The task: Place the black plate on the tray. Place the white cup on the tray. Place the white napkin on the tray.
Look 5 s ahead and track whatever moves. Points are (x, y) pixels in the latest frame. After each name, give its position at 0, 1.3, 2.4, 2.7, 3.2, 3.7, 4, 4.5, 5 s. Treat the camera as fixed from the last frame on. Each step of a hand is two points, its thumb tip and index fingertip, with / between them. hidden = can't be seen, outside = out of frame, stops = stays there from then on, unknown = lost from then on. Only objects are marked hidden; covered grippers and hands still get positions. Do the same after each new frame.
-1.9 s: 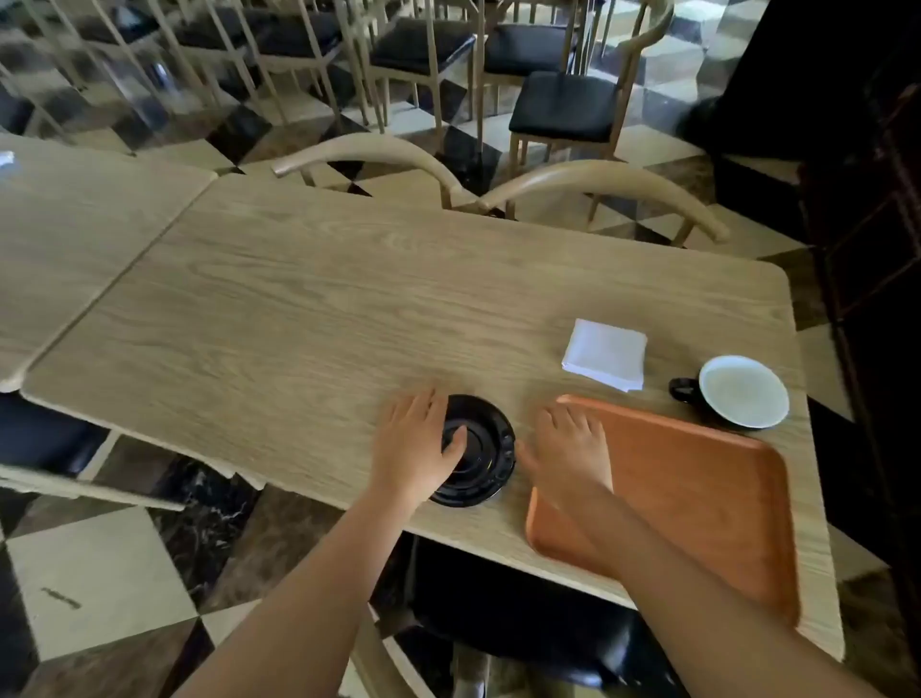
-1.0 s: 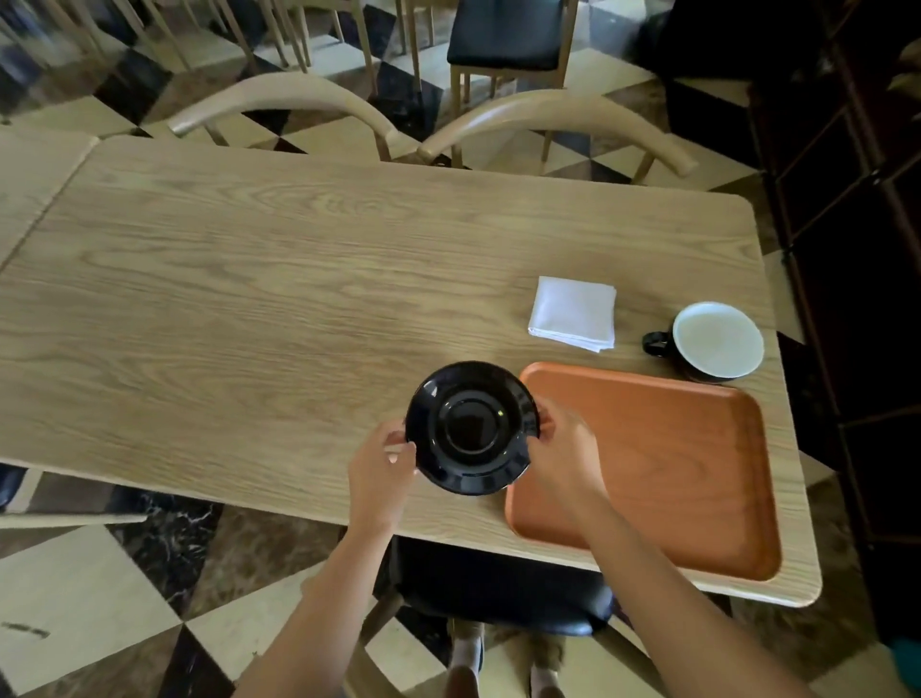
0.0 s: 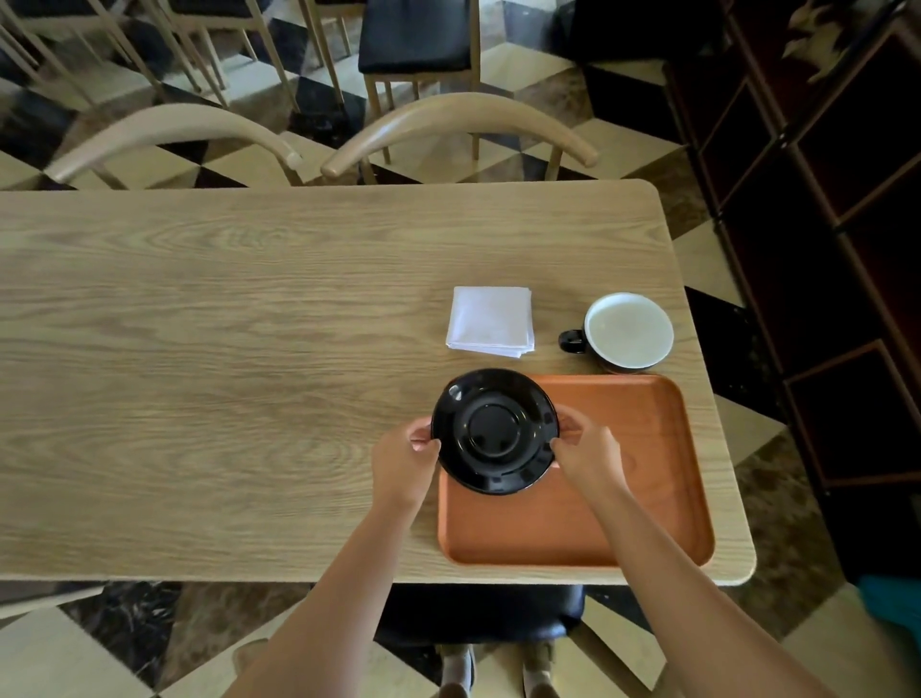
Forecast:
white cup with black outside: (627, 332) (627, 332) (652, 393) (650, 395) (653, 395) stops
left hand: (434, 441)/(438, 418) (596, 384)/(606, 327) (627, 435)/(618, 409) (623, 437)/(617, 412) (632, 441)/(621, 404) (486, 325)/(477, 290) (475, 333)/(468, 295) (456, 328)/(462, 324) (467, 333)/(471, 309)
right hand: (559, 444)/(543, 408) (646, 377)/(641, 338) (674, 443)/(678, 420) (676, 443)/(676, 423) (687, 443)/(679, 419) (538, 335)/(535, 299) (516, 336)/(513, 302) (527, 336)/(521, 302) (527, 348)/(521, 323)

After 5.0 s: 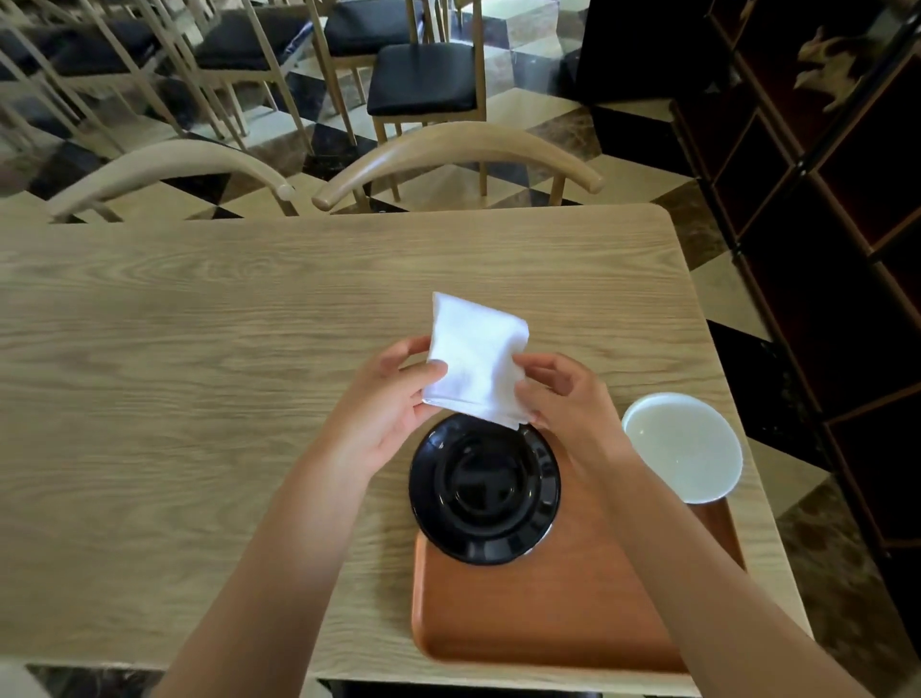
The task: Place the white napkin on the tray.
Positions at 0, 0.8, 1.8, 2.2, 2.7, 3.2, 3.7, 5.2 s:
black plate: (485, 486) (485, 486) (485, 486) (485, 486) (486, 500) (487, 527) stops
folded white napkin: (476, 360) (655, 590) (667, 589) (686, 585) (686, 585) (686, 585) (686, 585) (673, 589)
left hand: (445, 371)/(449, 342) (605, 621)/(616, 587) outside/(651, 613) (549, 622)/(527, 548) (496, 636)/(481, 572) (495, 677)/(484, 599) (553, 591)/(529, 522) (663, 630)/(664, 565)
right hand: (518, 388)/(511, 359) (723, 623)/(703, 581) (726, 654)/(708, 607) (606, 612)/(589, 555) (552, 601)/(540, 558) (557, 638)/(542, 588) (604, 573)/(591, 528) (721, 615)/(724, 540)

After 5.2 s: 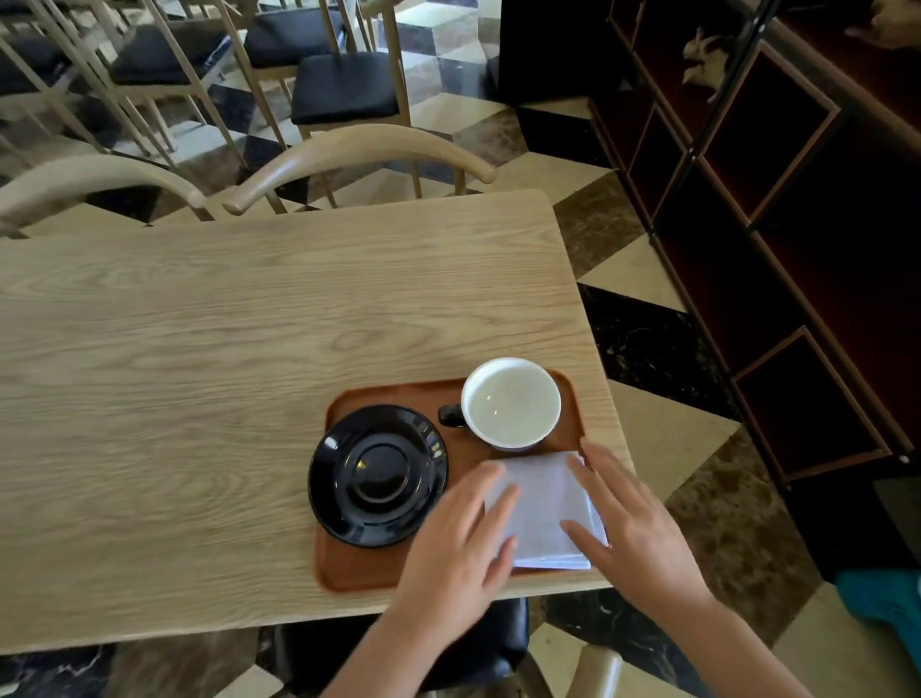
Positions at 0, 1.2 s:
folded white napkin: (543, 509) (510, 505)
left hand: (513, 531)/(514, 480) (498, 551)/(504, 509)
right hand: (563, 515)/(571, 458) (540, 571)/(532, 510)

